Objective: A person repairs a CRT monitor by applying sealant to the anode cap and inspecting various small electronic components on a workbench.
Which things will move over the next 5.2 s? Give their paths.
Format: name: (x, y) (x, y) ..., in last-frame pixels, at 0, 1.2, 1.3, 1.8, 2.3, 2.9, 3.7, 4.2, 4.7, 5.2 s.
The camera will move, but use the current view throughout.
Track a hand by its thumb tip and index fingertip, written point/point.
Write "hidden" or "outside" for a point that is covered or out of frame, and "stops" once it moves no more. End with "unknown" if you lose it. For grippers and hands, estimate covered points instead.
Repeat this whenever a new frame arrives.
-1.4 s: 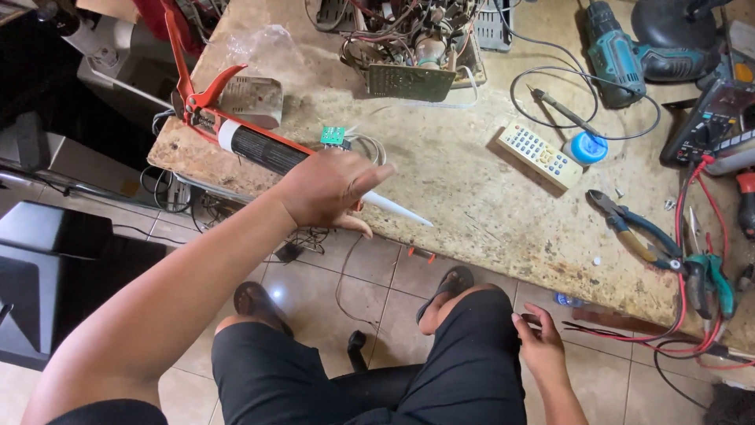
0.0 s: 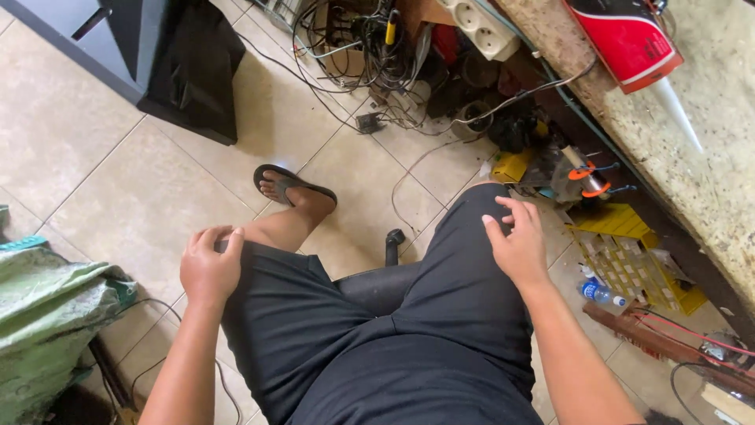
dark grey rubber anode cap: hidden hidden hidden hidden hidden hidden hidden (471, 145) (439, 189) (429, 167)
left hand: (242, 232)/(232, 231) (342, 160)/(353, 140) (341, 155)/(353, 137) (366, 177)/(357, 150) (366, 179)/(359, 165) (379, 222)/(367, 199) (361, 225)/(358, 221) (403, 228)/(388, 217) (428, 194)/(441, 185) (424, 176)/(418, 168)
right hand: (487, 219)/(499, 201) (378, 208)/(380, 214) (377, 207)/(379, 213) (360, 200)/(370, 200) (373, 209)/(373, 207) (454, 178)/(450, 177) (442, 117)/(441, 113) (461, 156)/(460, 148) (447, 200)/(450, 191) (428, 184)/(432, 176)

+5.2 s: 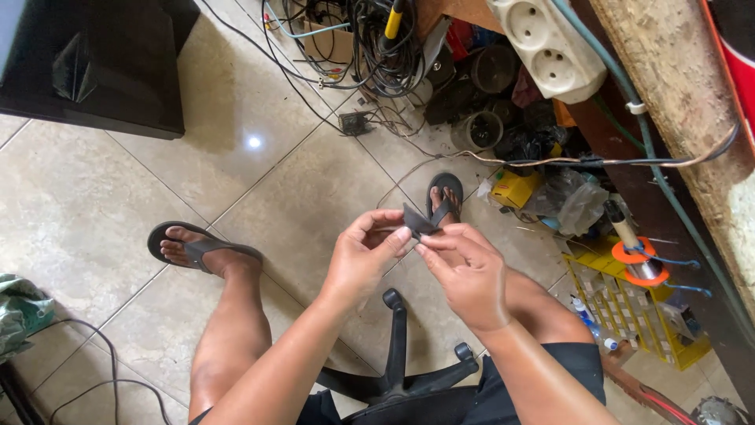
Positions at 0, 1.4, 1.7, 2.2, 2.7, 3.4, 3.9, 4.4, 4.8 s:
dark grey rubber anode cap: (416, 222) (386, 219) (389, 219) (388, 216) (391, 218) (462, 276) outside outside outside
left hand: (409, 232)/(400, 215) (379, 224)/(376, 206) (379, 233)/(372, 204) (380, 231)/(373, 196) (389, 236)/(374, 199) (442, 286)/(441, 274) outside outside outside
right hand: (413, 247)/(420, 239) (383, 251)/(417, 207) (384, 246)/(420, 207) (390, 244)/(414, 216) (397, 237)/(417, 217) (475, 310)/(493, 286) outside outside outside

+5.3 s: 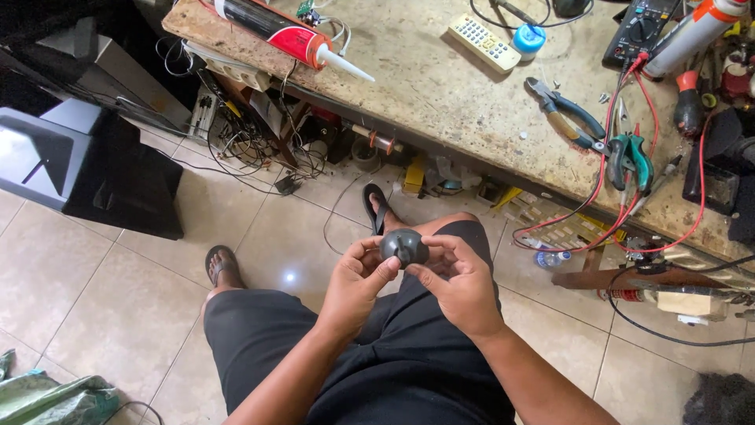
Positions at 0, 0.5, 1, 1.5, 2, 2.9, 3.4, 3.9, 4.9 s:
dark grey rubber anode cap: (403, 247) (406, 245) (402, 261) (400, 255) (400, 242) (397, 241) (386, 233) (385, 237) (378, 243)
left hand: (400, 259)/(391, 238) (397, 249)/(391, 238) (389, 252)/(397, 247) (394, 257)/(401, 248) (382, 239)/(389, 235) (388, 235)/(391, 222) (380, 232)/(383, 218) (375, 231)/(376, 218) (370, 238)/(371, 224)
right hand: (407, 268)/(421, 239) (405, 265)/(412, 238) (390, 273)/(411, 229) (394, 267)/(401, 249) (409, 260)/(410, 244) (411, 256)/(409, 243) (400, 258)/(400, 246) (398, 262)/(398, 249) (397, 268)/(394, 257)

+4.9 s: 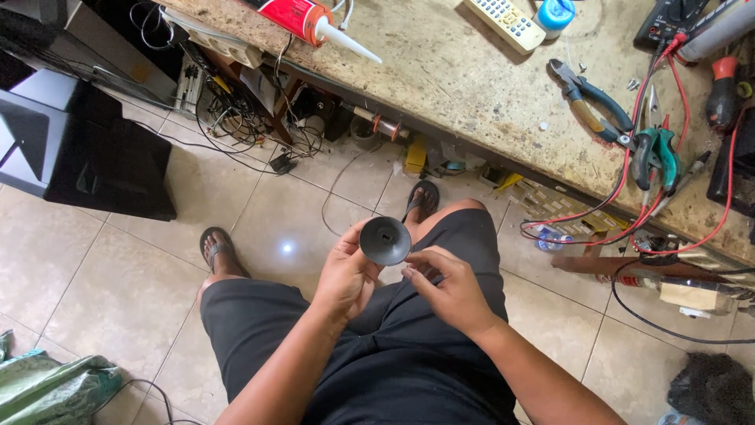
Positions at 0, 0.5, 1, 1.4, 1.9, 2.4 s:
dark grey rubber anode cap: (385, 241) (391, 235) (397, 230) (396, 243) (390, 252) (373, 238)
left hand: (376, 236)/(377, 220) (373, 233)/(378, 218) (374, 236)/(379, 226) (376, 240)/(381, 229) (379, 247)/(382, 231) (356, 245)/(366, 243)

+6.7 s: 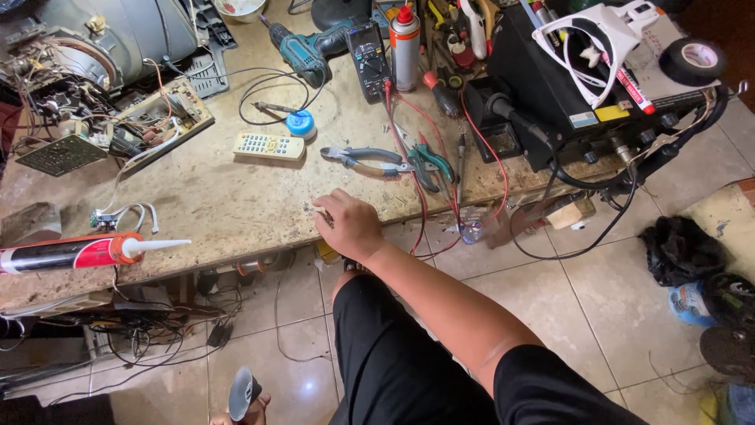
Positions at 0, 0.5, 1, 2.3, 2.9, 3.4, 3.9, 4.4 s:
dark grey rubber anode cap: hidden (248, 384) (255, 380) (285, 347) (309, 359) (337, 324) (320, 336) (290, 385)
right hand: (316, 213)/(314, 205) (316, 213)/(313, 205) (316, 212)/(313, 204) (315, 211)/(311, 204) (312, 384)/(301, 342) (340, 345)/(329, 316) (334, 340)/(317, 303) (294, 358)/(291, 348)

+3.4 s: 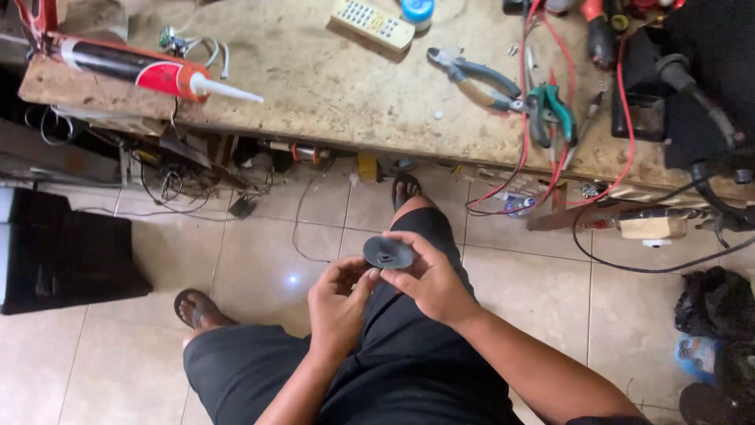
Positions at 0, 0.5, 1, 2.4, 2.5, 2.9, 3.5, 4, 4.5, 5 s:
dark grey rubber anode cap: (387, 253) (362, 256) (308, 286) (250, 218) (258, 226) (271, 241) (279, 207) (343, 88) (345, 92) (350, 82)
left hand: (374, 274)/(367, 264) (353, 260)/(348, 246) (297, 294)/(295, 292) (249, 237)/(258, 231) (249, 238)/(258, 234) (251, 243)/(259, 236) (277, 209)/(279, 199) (332, 136)/(325, 115) (335, 140)/(334, 116) (330, 147)/(333, 119)
right hand: (385, 274)/(381, 242) (377, 266)/(372, 224) (340, 270)/(340, 259) (253, 237)/(244, 203) (253, 245)/(255, 224) (273, 261)/(278, 241) (274, 218)/(269, 198) (328, 103)/(329, 81) (328, 105)/(328, 86) (332, 98)/(338, 71)

